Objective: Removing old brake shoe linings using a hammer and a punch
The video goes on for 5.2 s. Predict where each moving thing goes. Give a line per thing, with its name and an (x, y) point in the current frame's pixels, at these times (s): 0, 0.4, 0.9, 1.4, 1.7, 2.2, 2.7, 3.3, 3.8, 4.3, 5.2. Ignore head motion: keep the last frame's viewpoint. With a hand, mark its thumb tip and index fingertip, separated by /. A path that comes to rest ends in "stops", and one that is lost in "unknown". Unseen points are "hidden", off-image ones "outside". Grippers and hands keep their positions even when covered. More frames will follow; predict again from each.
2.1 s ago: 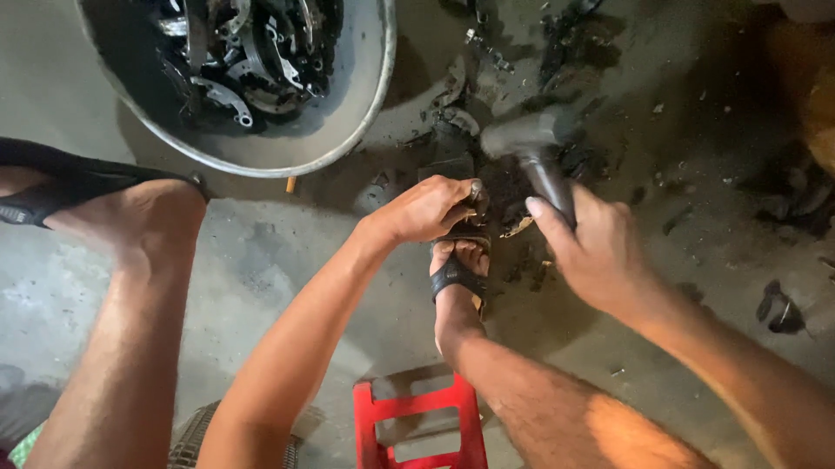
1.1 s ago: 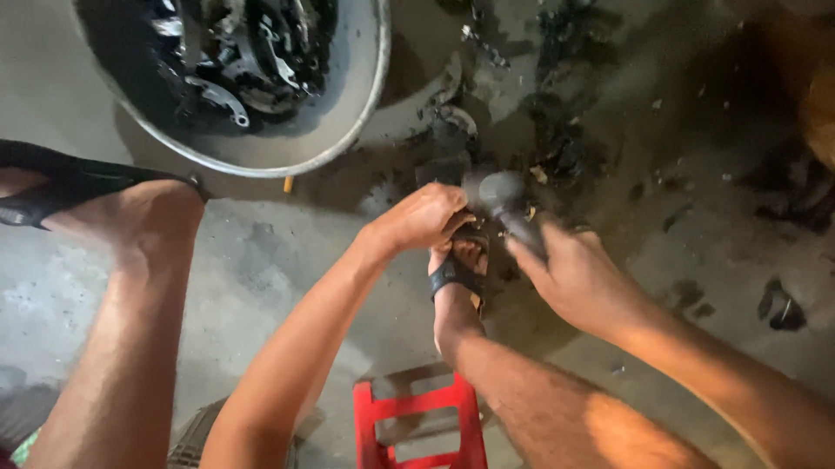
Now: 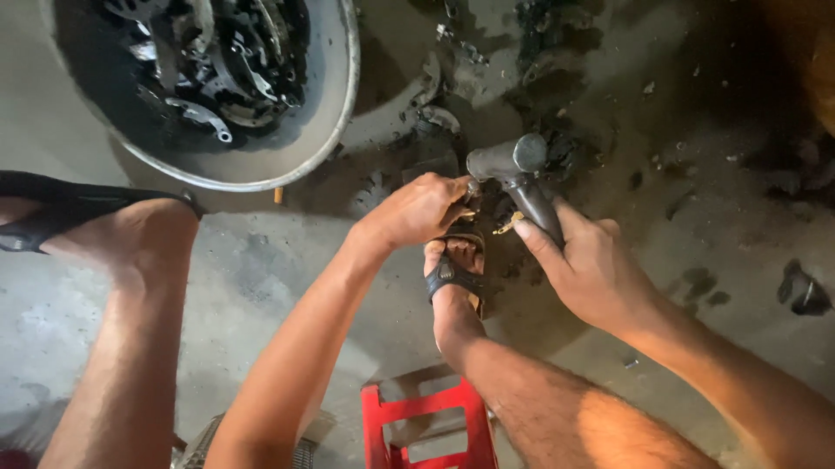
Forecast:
metal hammer: (518, 177) (504, 182) (489, 191) (511, 166) (490, 161) (477, 165) (473, 142) (519, 166) (598, 232) (608, 204) (599, 222)
steel punch: (471, 190) (462, 191) (457, 192) (448, 178) (451, 194) (440, 179) (436, 182) (388, 173) (398, 229) (404, 239) (416, 433)
curved brake shoe: (462, 227) (462, 227) (462, 227) (462, 227) (462, 227) (462, 227) (462, 227) (462, 227) (462, 227) (457, 240) (528, 406)
left hand: (469, 210)/(462, 205) (461, 211)/(452, 207) (457, 202)/(449, 207) (454, 199)/(448, 196) (459, 217)/(447, 214) (452, 202)/(437, 200) (449, 204)/(434, 204) (406, 178)/(414, 169) (422, 235)/(405, 241) (437, 252)/(430, 245) (495, 448)/(465, 427)
right hand: (522, 221)/(544, 246) (520, 222)/(545, 243) (510, 226)/(533, 248) (513, 215)/(540, 238) (499, 203)/(527, 219) (494, 205)/(519, 221) (495, 192)/(515, 202) (526, 207)/(549, 218) (592, 263)/(613, 266) (595, 243)/(608, 246) (598, 254)/(606, 257)

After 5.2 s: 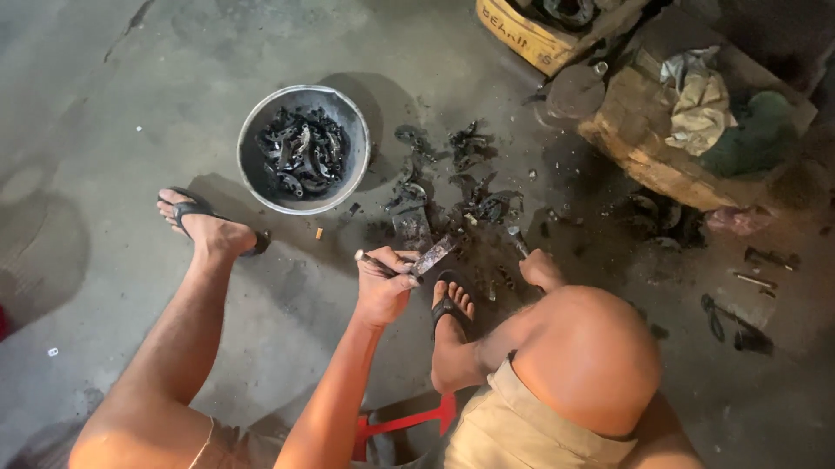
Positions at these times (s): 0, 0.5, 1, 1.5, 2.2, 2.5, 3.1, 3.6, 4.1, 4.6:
steel punch: (374, 263) (369, 261) (320, 233) (358, 223) (452, 153) (457, 151) (431, 207) (411, 230) (400, 232) (358, 197)
curved brake shoe: hidden hidden hidden hidden (458, 142) (462, 150) (457, 191) (434, 213) (423, 217) (345, 174)
left hand: (418, 279)/(403, 273) (416, 275)/(400, 271) (346, 230)/(343, 230) (377, 216)/(374, 219) (457, 161)/(450, 163) (463, 164)/(451, 161) (466, 209)/(453, 203) (432, 233)/(436, 232) (430, 235)/(424, 230) (349, 179)/(351, 190)

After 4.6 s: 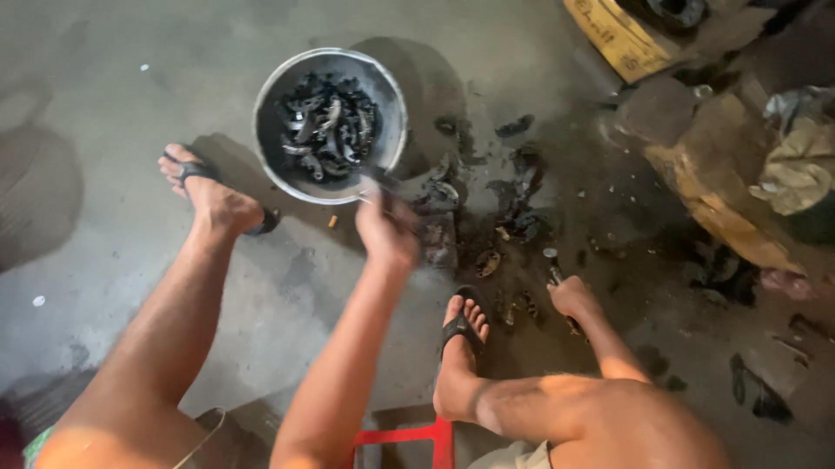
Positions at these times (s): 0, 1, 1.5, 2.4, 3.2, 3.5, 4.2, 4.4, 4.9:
metal hammer: (553, 266) (552, 269) (552, 270) (555, 270) (550, 272) (530, 270) (450, 243) (448, 228) (465, 250)
steel punch: (389, 208) (489, 153) (475, 251) (421, 266) (416, 261) (370, 255) (369, 247) stops
curved brake shoe: hidden (512, 159) (498, 231) (432, 265) (439, 256) stops
left hand: (382, 186)/(382, 199) (505, 160)/(496, 171) (487, 249)/(492, 260) (430, 264)/(424, 268) (425, 266)/(418, 265) (377, 252)/(372, 249) (370, 251)/(362, 237) stops
right hand: (543, 285)/(560, 297) (547, 289)/(557, 303) (544, 290)/(558, 301) (549, 287)/(564, 303) (542, 291)/(559, 304) (517, 293)/(537, 300) (449, 264)/(461, 266) (452, 252)/(465, 265) (467, 266)/(473, 286)

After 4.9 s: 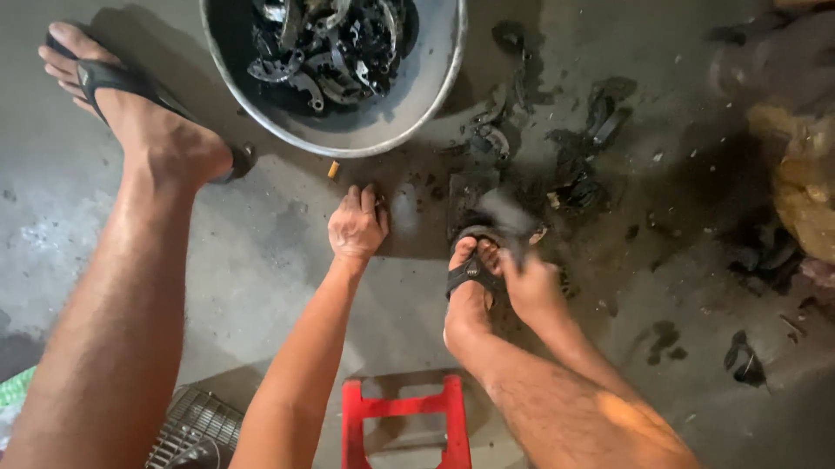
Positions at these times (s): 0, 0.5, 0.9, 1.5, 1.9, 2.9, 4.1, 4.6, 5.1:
metal hammer: (509, 224) (526, 216) (550, 225) (505, 210) (478, 237) (561, 210) (638, 254) (637, 244) (639, 242)
steel punch: (378, 201) (377, 201) (386, 208) (421, 238) (394, 230) (439, 234) (446, 229) (404, 223) (365, 210)
left hand: (379, 206)/(370, 192) (379, 210)/(370, 191) (394, 212)/(387, 199) (437, 238)/(431, 233) (406, 224)/(407, 224) (447, 238)/(446, 226) (462, 233)/(454, 214) (419, 223)/(408, 211) (376, 216)/(365, 198)
right hand: (511, 248)/(514, 270) (522, 242)/(526, 272) (538, 250)/(536, 280) (506, 245)/(520, 240) (486, 265)/(504, 257) (554, 238)/(552, 264) (630, 274)/(630, 293) (629, 265)/(635, 282) (615, 272)/(624, 288)

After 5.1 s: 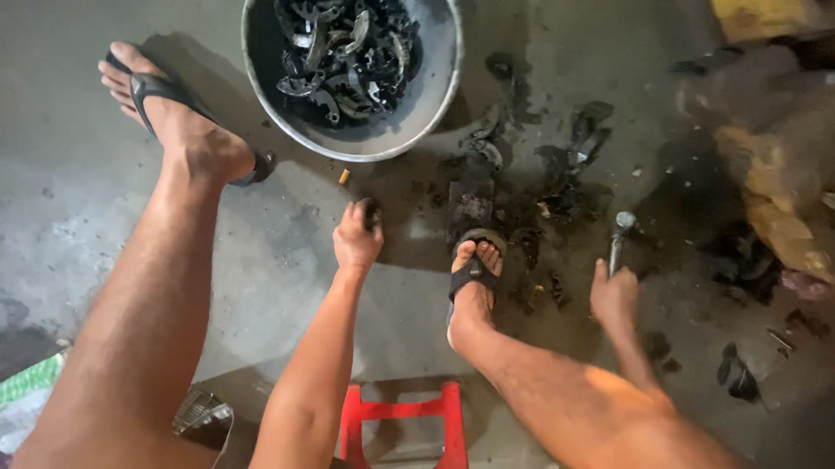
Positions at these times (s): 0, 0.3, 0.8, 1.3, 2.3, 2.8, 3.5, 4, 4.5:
metal hammer: (620, 237) (487, 222) (492, 194) (498, 206) (512, 204) (508, 216) (496, 215) (492, 215) (494, 195)
steel punch: (369, 214) (376, 220) (383, 221) (383, 219) (440, 219) (453, 212) (437, 222) (396, 204) (391, 205)
left hand: (379, 219)/(369, 202) (381, 225)/(372, 206) (385, 227)/(376, 206) (385, 226)/(376, 208) (456, 227)/(444, 226) (454, 225)/(451, 209) (444, 229)/(439, 224) (410, 195)/(407, 208) (401, 196)/(403, 211)
right hand: (599, 265)/(609, 282) (495, 249)/(504, 251) (497, 225)/(513, 238) (490, 224)/(504, 235) (509, 229)/(517, 259) (512, 237)/(521, 261) (495, 240)/(510, 239) (496, 243)/(511, 253) (498, 227)/(509, 239)

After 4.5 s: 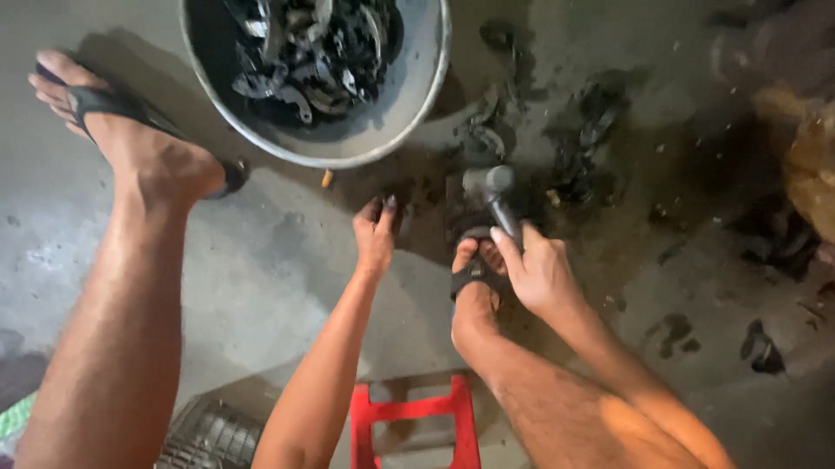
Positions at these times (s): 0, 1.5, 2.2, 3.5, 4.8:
metal hammer: (494, 197) (663, 265) (685, 267) (694, 268) (678, 268)
steel punch: (382, 207) hidden (458, 244) (532, 160) (580, 194)
curved brake shoe: (475, 223) (481, 223) (501, 244) hidden hidden
left hand: (392, 197)/(396, 211) (457, 232)/(465, 216) (504, 258)/(490, 243) (539, 170)/(534, 162) (627, 209)/(614, 190)
right hand: (500, 234)/(513, 244) (648, 288)/(645, 310) (681, 278)/(692, 296) (686, 284)/(681, 302) (675, 278)/(674, 295)

